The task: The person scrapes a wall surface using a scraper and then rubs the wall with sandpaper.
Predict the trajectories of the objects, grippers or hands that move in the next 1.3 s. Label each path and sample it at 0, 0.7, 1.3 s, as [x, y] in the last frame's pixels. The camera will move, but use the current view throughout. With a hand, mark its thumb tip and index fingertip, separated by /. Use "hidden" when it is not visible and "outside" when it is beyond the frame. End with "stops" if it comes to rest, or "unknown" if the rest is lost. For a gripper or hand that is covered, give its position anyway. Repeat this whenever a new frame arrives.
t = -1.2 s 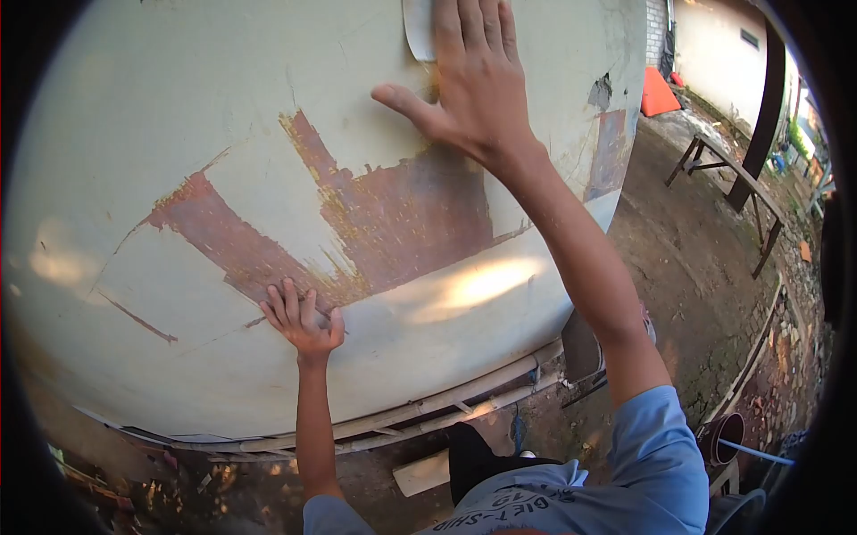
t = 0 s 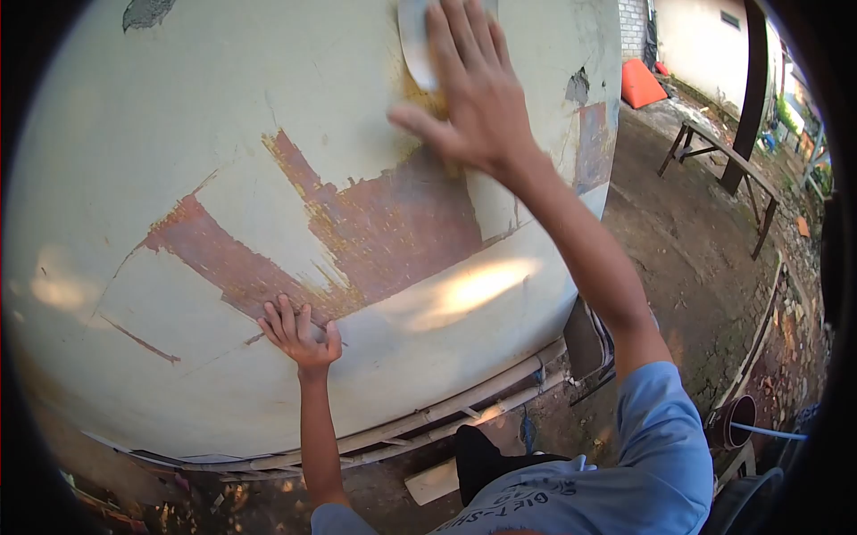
white sandpaper sheet: [439, 40] [487, 231] [470, 196]
right hand: [389, 113]/[443, 10] [453, 284]/[481, 216] [435, 255]/[462, 177]

